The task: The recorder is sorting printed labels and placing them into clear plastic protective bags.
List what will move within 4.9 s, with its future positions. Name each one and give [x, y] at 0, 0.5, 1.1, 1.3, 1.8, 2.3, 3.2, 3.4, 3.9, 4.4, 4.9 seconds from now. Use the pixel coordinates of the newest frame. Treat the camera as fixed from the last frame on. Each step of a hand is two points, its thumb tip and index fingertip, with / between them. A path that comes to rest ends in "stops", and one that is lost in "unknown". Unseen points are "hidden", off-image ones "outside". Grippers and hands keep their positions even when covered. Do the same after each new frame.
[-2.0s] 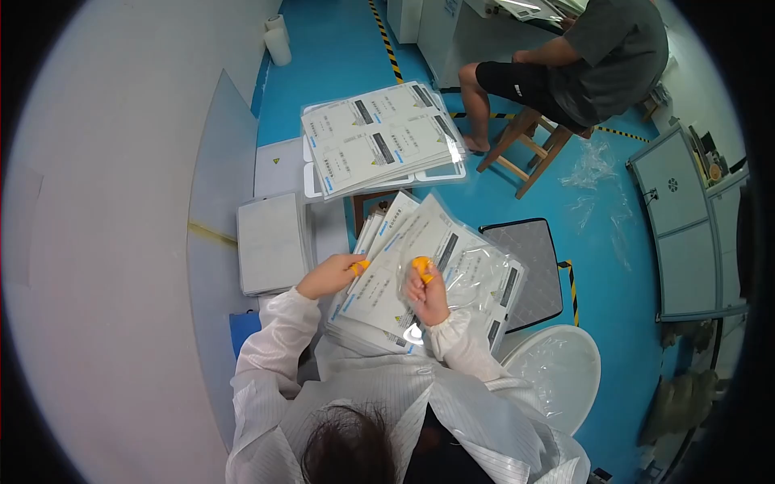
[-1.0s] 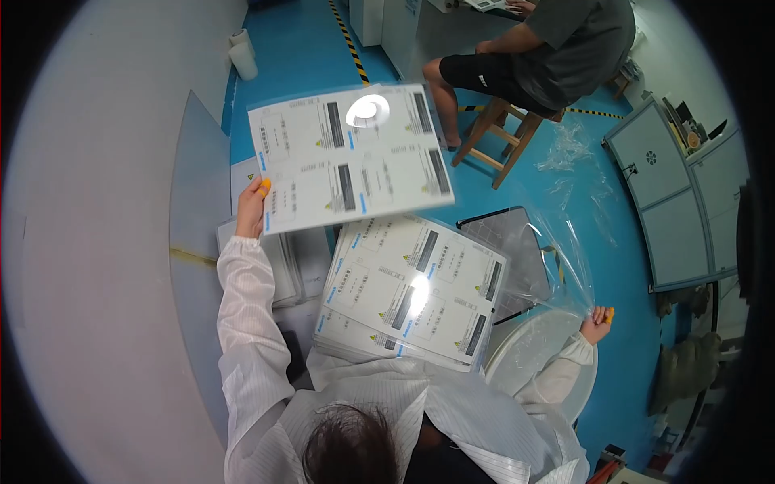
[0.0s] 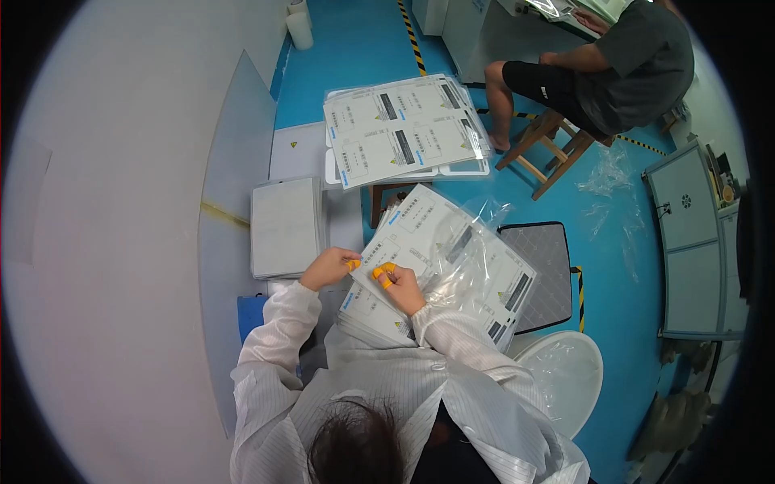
printed label sheet: [438, 264] [443, 266] [450, 266] [450, 271] [454, 268] [461, 264] [407, 128] stops
printed label sheet: hidden hidden hidden hidden hidden hidden [456, 283] [456, 283] [444, 269] [457, 277] [464, 273]
bunch of clear plastic film: [466, 260] [471, 264] [474, 276] [480, 283] [486, 277] [504, 271] [569, 332] [568, 320] [493, 277] [504, 283] [507, 286]
left hand: [357, 265]/[361, 256] [358, 264]/[361, 256] [370, 267]/[379, 259] [371, 272]/[378, 265] [375, 273]/[384, 263] [393, 265]/[405, 256] [333, 141]/[332, 133] [327, 148]/[325, 135] [359, 271]/[363, 261] [374, 287]/[388, 269] [381, 281]/[393, 269]
right hand: [377, 277]/[375, 275] [386, 273]/[382, 273] [371, 297]/[384, 283] [392, 282]/[398, 276] [405, 285]/[405, 279] [464, 257]/[457, 260] [632, 348]/[627, 345] [623, 330]/[617, 320] [400, 278]/[395, 279] [401, 292]/[403, 283] [401, 293]/[411, 284]

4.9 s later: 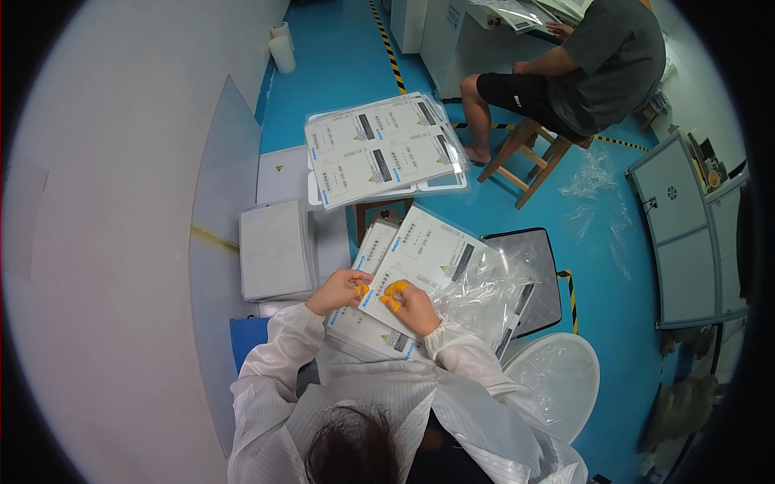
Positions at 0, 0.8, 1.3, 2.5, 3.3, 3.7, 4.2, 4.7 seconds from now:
printed label sheet: [444, 281] [448, 279] [446, 264] [370, 157] [374, 152] stops
printed label sheet: hidden hidden hidden [433, 311] [417, 299] [422, 292] stops
bunch of clear plastic film: [487, 290] [490, 289] [500, 272] [559, 309] [480, 303] [505, 288] [509, 292] [511, 300]
left hand: [364, 293]/[375, 281] [367, 286]/[378, 274] [361, 299]/[368, 287] [289, 196]/[294, 186] [343, 283]/[345, 274] [350, 286]/[356, 273] [365, 278]/[363, 257] [385, 233]/[386, 214]
right hand: [384, 304]/[393, 294] [382, 313]/[384, 306] [461, 265]/[456, 261] [619, 347]/[613, 350] [385, 327]/[385, 321] [418, 269]/[423, 268] [418, 278]/[423, 276] [418, 287]/[422, 285]

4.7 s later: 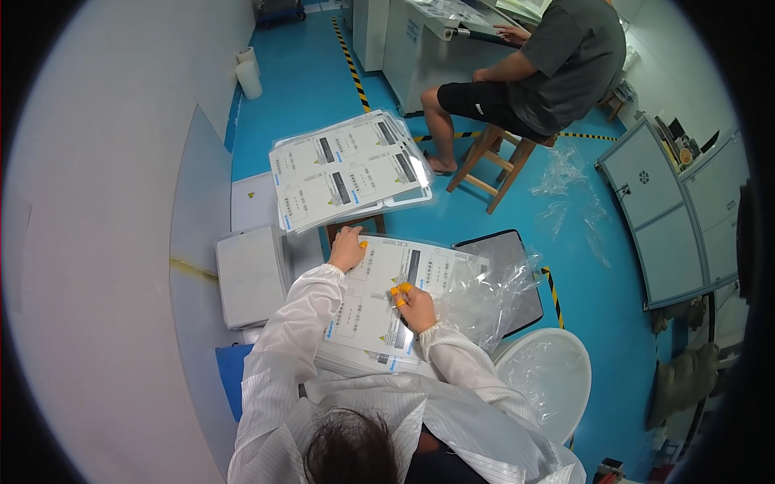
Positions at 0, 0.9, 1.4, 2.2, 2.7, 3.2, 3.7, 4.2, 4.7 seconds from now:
printed label sheet: [406, 300] [419, 290] [433, 288] stops
bunch of clear plastic film: [487, 296] [473, 292] [456, 292] [459, 291] stops
left hand: [360, 246]/[359, 227] [353, 299]/[359, 292] [371, 297]/[376, 289] [369, 294]/[374, 288] [369, 293]/[372, 288] [369, 291]/[372, 290] [371, 291]/[374, 290] [370, 285]/[374, 285] [370, 285]/[374, 282]
right hand: [395, 294]/[398, 292] [390, 306]/[391, 301] [360, 348]/[359, 327] [364, 336]/[359, 322] [364, 337]/[357, 322] [363, 338]/[356, 319] [366, 335]/[362, 321] [368, 328]/[371, 317] [378, 321]/[379, 315]

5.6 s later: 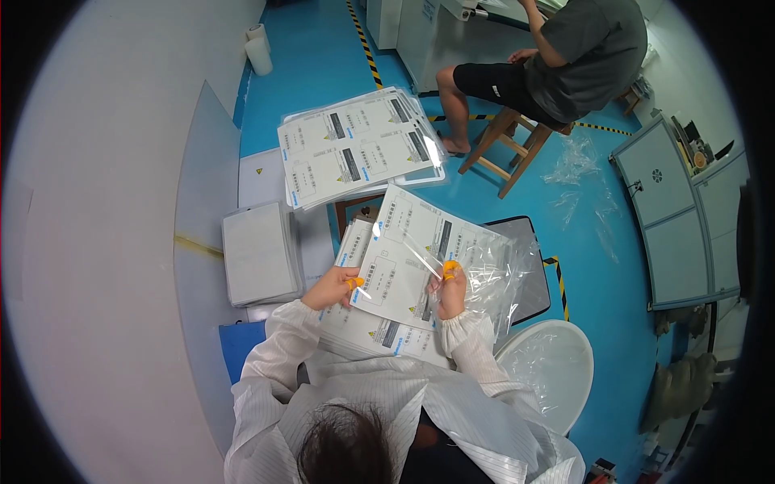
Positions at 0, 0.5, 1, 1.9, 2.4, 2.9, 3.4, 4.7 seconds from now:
printed label sheet: [430, 264] [395, 281] [393, 279] [337, 214] [340, 144] [344, 152] stops
bunch of clear plastic film: [490, 276] [511, 285] [513, 285] [540, 286] [565, 354] [564, 327] [535, 394] [557, 381]
left hand: [359, 282]/[370, 276] [315, 281]/[327, 274] [308, 277]/[319, 277] [254, 210]/[262, 206] [265, 160]/[268, 156] [285, 207]/[284, 197] [343, 243]/[350, 228] [355, 269]/[360, 258]
right hand: [449, 266]/[444, 268] [458, 267]/[450, 268] [460, 265]/[456, 260] [585, 300]/[582, 298] [615, 348]/[614, 340] [628, 340]/[625, 328] [508, 384]/[515, 382] [439, 271]/[443, 252]

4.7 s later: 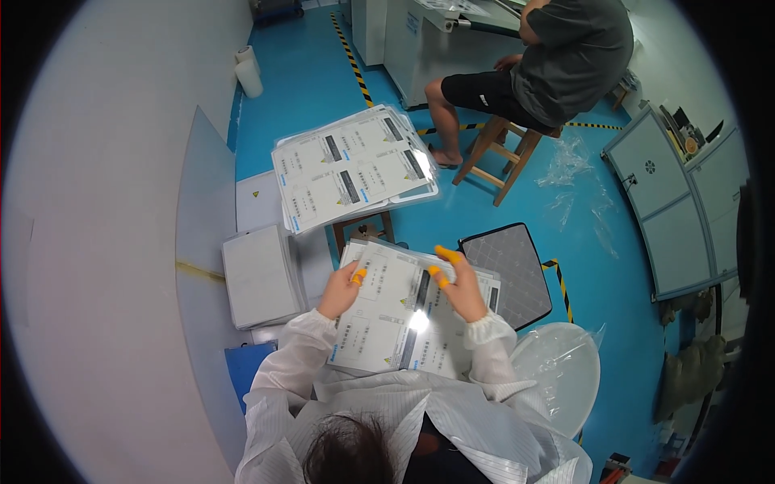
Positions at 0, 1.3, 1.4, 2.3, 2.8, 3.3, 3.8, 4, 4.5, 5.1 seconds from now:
printed label sheet: [406, 309] [412, 314] [413, 314] [416, 308] [414, 312] [414, 311] [417, 309] [411, 297] [418, 293] [433, 287]
left hand: [362, 274]/[366, 265] [383, 275]/[387, 263] [382, 276]/[388, 263] [383, 272]/[389, 261] [387, 272]/[390, 260] [383, 273]/[389, 258] [381, 267]/[385, 256] [363, 256]/[370, 251] [352, 302]/[362, 289] [371, 289]/[378, 273]
right hand: [439, 271]/[442, 254] [400, 252]/[398, 243] [402, 252]/[399, 243] [404, 257]/[408, 234] [401, 249]/[405, 232] [404, 248]/[400, 240] [408, 252]/[410, 230] [411, 269]/[415, 246] [416, 290]/[418, 271] [369, 318]/[373, 305]

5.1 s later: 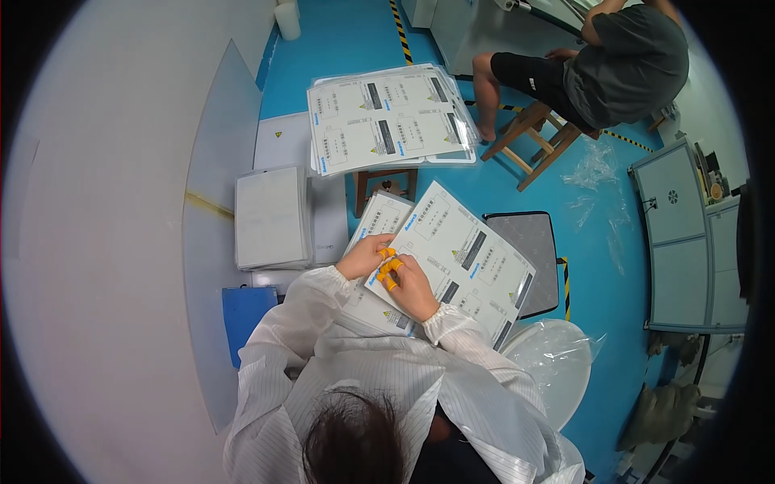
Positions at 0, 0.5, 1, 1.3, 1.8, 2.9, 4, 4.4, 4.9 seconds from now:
printed label sheet: [451, 264] [451, 263] [452, 262] [452, 258] [426, 243] [391, 117] stops
printed label sheet: hidden hidden hidden hidden [394, 316] [394, 316] [428, 256] [429, 256] [438, 253]
clear plastic film: hidden hidden hidden [449, 261] [473, 220] [532, 337] [493, 301] [496, 301] [482, 294]
left hand: [386, 254]/[396, 238] [392, 252]/[399, 236] [392, 250]/[398, 234] [388, 243]/[396, 233] [355, 233]/[363, 221] [320, 143]/[315, 136] [352, 264]/[363, 246] [354, 255]/[358, 241] [365, 251]/[368, 245]
right hand: [379, 286]/[387, 272] [379, 289]/[389, 280] [380, 290]/[387, 285] [418, 266]/[417, 265] [530, 262]/[524, 256] [576, 285]/[567, 277] [432, 228]/[426, 232] [432, 231]/[427, 237] [396, 259]/[401, 256]

